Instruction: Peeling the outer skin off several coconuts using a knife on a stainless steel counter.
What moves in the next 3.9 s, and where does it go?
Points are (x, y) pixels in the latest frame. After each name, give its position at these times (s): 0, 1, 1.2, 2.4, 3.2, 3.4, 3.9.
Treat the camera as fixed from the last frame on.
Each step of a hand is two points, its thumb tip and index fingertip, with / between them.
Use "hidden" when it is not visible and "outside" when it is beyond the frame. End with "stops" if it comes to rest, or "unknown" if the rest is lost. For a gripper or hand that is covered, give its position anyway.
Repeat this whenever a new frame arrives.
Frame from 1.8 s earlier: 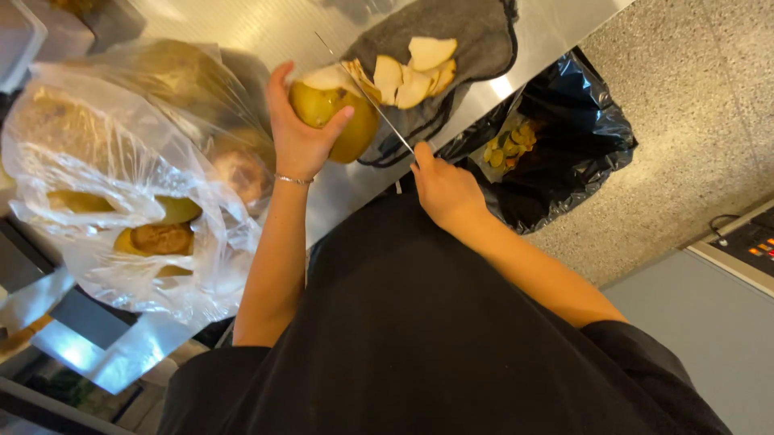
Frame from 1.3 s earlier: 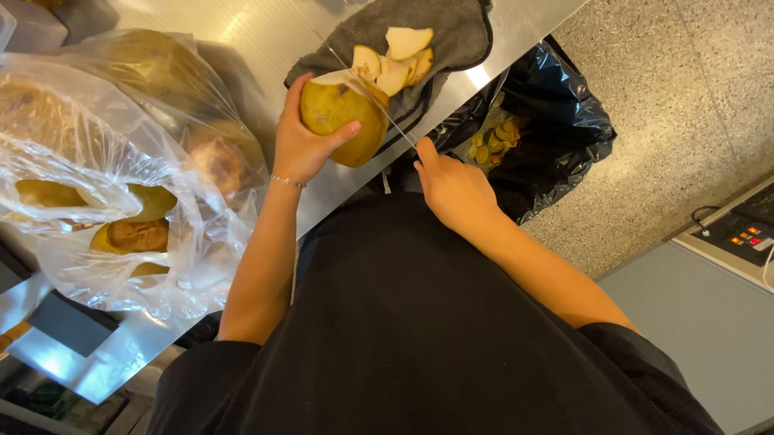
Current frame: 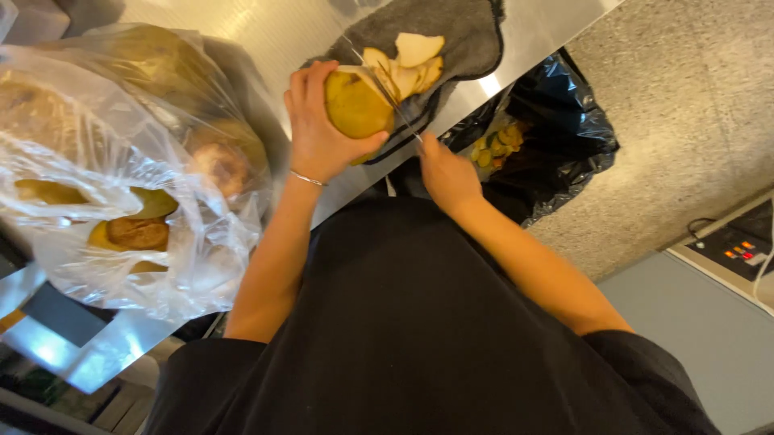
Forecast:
yellow-green coconut: (356, 105) (342, 116) (358, 117) (311, 143) (301, 122) (307, 117) (311, 119)
black-handled kitchen knife: (393, 104) (431, 78) (415, 69) (397, 76) (476, 8) (468, 12) (468, 35)
pile of coconut husk slices: (412, 65) (412, 65) (412, 65) (412, 65) (412, 65) (412, 65) (399, 76)
left hand: (380, 132)/(334, 65) (356, 144)/(316, 68) (379, 149)/(332, 82) (343, 174)/(269, 137) (338, 159)/(280, 123) (339, 160)/(290, 121) (340, 161)/(294, 116)
right hand: (414, 154)/(421, 143) (448, 145)/(448, 136) (435, 144)/(448, 134) (384, 137)/(399, 104) (462, 26)/(484, 0) (475, 29)/(487, 7) (394, 113)/(387, 54)

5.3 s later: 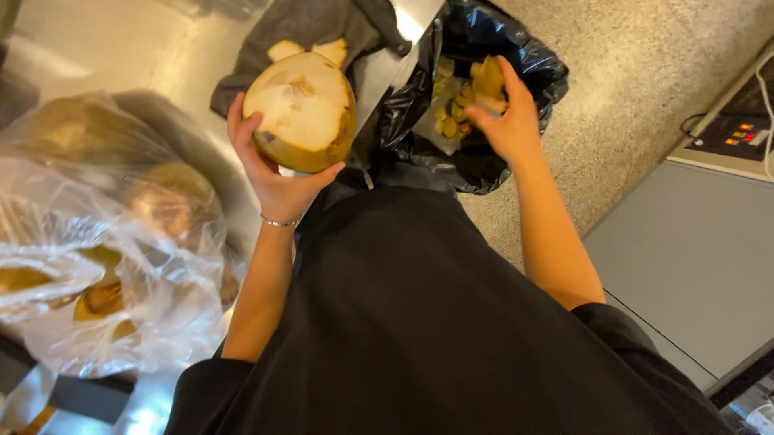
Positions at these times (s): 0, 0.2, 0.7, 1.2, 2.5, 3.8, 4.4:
yellow-green coconut: (300, 111) (292, 116) (252, 180) (280, 151) (264, 120) (256, 128) (257, 129)
black-handled kitchen knife: (377, 17) (377, 17) (377, 17) hidden (367, 11) (244, 98) (290, 98)
pile of coconut husk slices: (486, 85) (458, 110) hidden hidden hidden hidden hidden
couple of pale husk slices: (310, 50) (310, 50) (309, 54) (394, 16) hidden hidden hidden
left hand: (342, 163)/(259, 114) (337, 162)/(248, 125) (304, 200)/(209, 199) (323, 188)/(234, 153) (297, 140)/(242, 109) (291, 136)/(249, 120) (289, 141)/(244, 126)
right hand: (469, 109)/(494, 75) (448, 95)/(468, 56) (321, 75)/(289, 51) (384, 22)/(384, 28) (400, 51)/(398, 10) (319, 135)/(325, 125) (353, 126)/(352, 114)

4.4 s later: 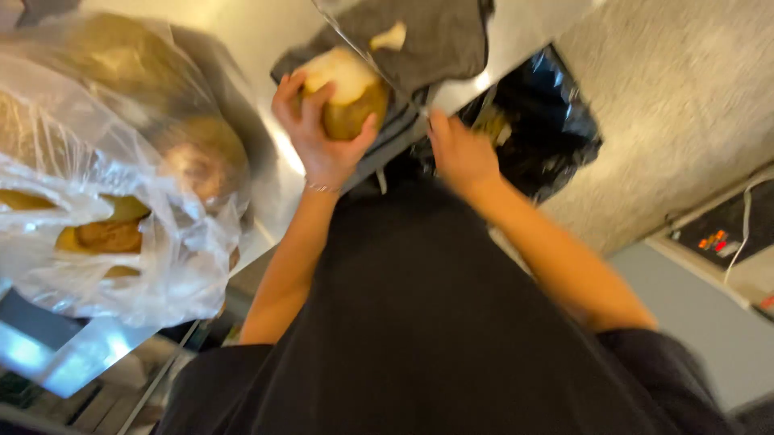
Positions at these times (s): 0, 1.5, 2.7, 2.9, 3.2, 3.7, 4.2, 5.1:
yellow-green coconut: (343, 95) (342, 91) (327, 111) (337, 135) (343, 132) (351, 122) (354, 129) (338, 126)
black-handled kitchen knife: (381, 73) (368, 75) (417, 59) (411, 76) (383, 96) (329, 121) stops
small bunch of husk scraps: (389, 37) (389, 37) (389, 37) (389, 37) (389, 37) (372, 55) (448, 78) hidden
left hand: (369, 116)/(333, 88) (363, 114)/(329, 83) (351, 157)/(303, 114) (353, 188)/(307, 152) (368, 190)/(280, 147) (369, 190)/(283, 146) (356, 183)/(305, 138) (294, 171)/(278, 152)
right hand: (429, 119)/(432, 107) (405, 131)/(413, 121) (436, 123)/(448, 113) (434, 130)/(443, 111) (437, 120)/(444, 96) (369, 66)/(376, 24) (425, 79)/(436, 69) (336, 203)/(332, 118)

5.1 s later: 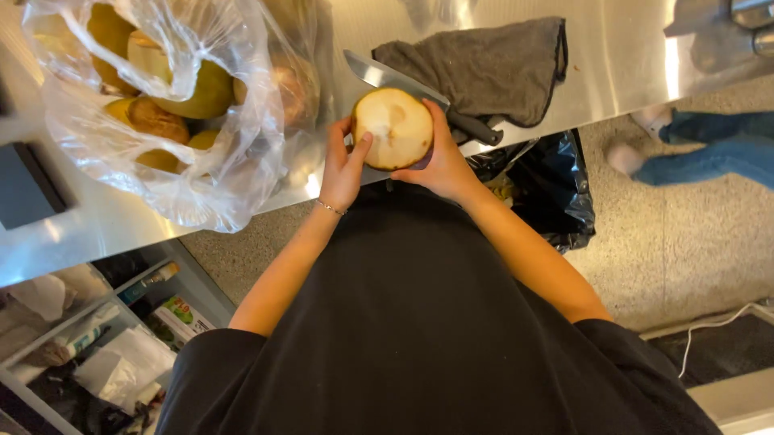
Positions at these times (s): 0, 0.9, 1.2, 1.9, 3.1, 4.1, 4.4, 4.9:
yellow-green coconut: (392, 129) (646, 65) outside stops
black-handled kitchen knife: (423, 94) (423, 94) (423, 94) (423, 94) (423, 94) (423, 94) (423, 94) (411, 38)
yellow-green coconut: (281, 94) (281, 94) (281, 94) hidden (217, 83) (212, 116) (290, 104) (364, 120)
clear plastic bag of coconuts: (175, 99) (175, 99) (175, 99) (193, 89) (121, 84) (114, 50) stops
left hand: (367, 136)/(354, 117) (574, 66)/(577, 32) (522, 83)/(530, 49) (261, 163)/(259, 156) (160, 132)/(156, 113) (139, 208)/(117, 56) (244, 162)/(257, 48) (284, 152)/(333, 108)
right hand: (393, 179)/(421, 103) (619, 61)/(693, 74) (711, 107)/(741, 132) (193, 94)/(188, 79) (223, 111)/(198, 41) (234, 166)/(192, 187) (320, 179)/(331, 69) (457, 89)/(461, 62)

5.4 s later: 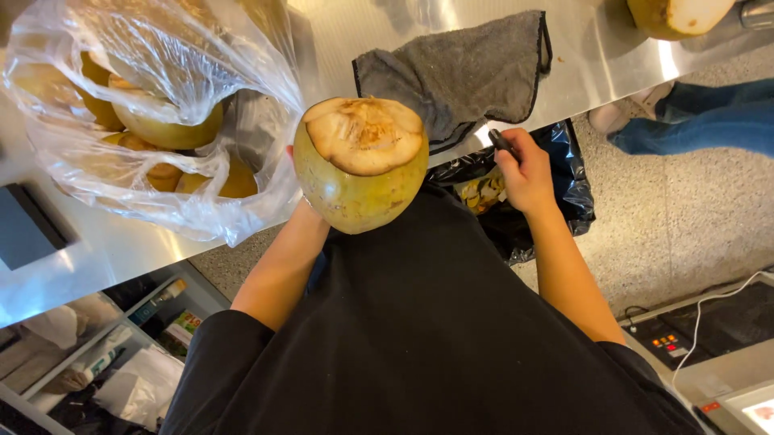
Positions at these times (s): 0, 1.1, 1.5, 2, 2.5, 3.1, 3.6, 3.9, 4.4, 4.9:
black-handled kitchen knife: (466, 147) (398, 78) (457, 88) (414, 91) (441, 97) (381, 97) (391, 98) (393, 95) (407, 120) (420, 136)
yellow-green coconut: (360, 163) (348, 163) (353, 134) (366, 120) (374, 117) (370, 113) (376, 111) (373, 110) (377, 103) (385, 102)
left hand: (282, 151)/(334, 119) (281, 139)/(347, 122) (343, 186)/(303, 90) (387, 151)/(327, 96) (393, 145)/(356, 93) (392, 137)/(363, 91) (395, 139)/(376, 92) (396, 133)/(376, 88) (396, 128)/(377, 82) (400, 127)/(380, 84)
right hand: (498, 152)/(497, 140) (376, 151)/(391, 124) (424, 170)/(435, 159) (402, 164)/(409, 158) (442, 162)/(453, 147) (407, 165)/(418, 157) (412, 169)/(422, 161) (411, 155)/(419, 148) (418, 182)/(428, 175) (427, 176)/(437, 168)

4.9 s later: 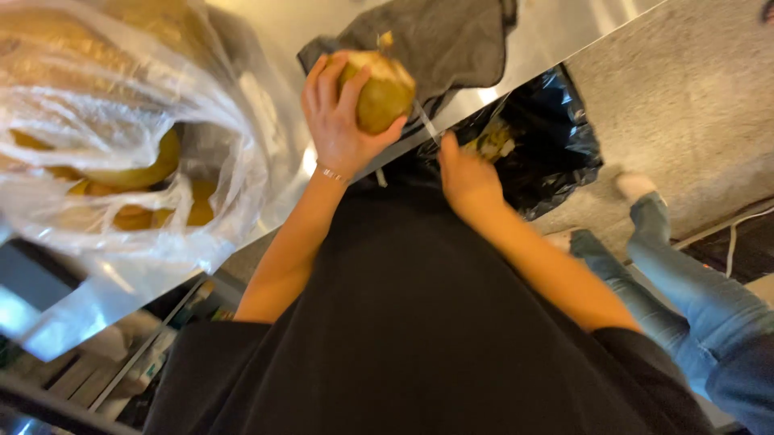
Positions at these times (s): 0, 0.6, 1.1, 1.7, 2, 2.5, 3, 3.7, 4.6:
black-handled kitchen knife: (421, 115) (386, 70) (397, 50) (423, 59) (397, 87) (400, 90) (415, 121) (397, 84) (397, 78)
yellow-green coconut: (376, 92) (360, 107) (367, 115) (371, 94) (378, 98) (372, 97) (373, 108) (370, 96) (376, 90)
left hand: (398, 115)/(366, 74) (369, 124)/(330, 75) (389, 147)/(351, 86) (386, 114)/(351, 71) (400, 122)/(359, 82) (402, 122)/(373, 86) (398, 123)/(375, 88) (399, 114)/(361, 80) (400, 116)/(369, 79)
right hand: (436, 157)/(446, 147) (420, 131)/(431, 118) (425, 135)/(431, 121) (447, 129)/(457, 117) (425, 138)/(435, 128) (432, 144)/(440, 137) (441, 166)/(450, 150) (424, 147)/(436, 136) (437, 149)/(447, 139)

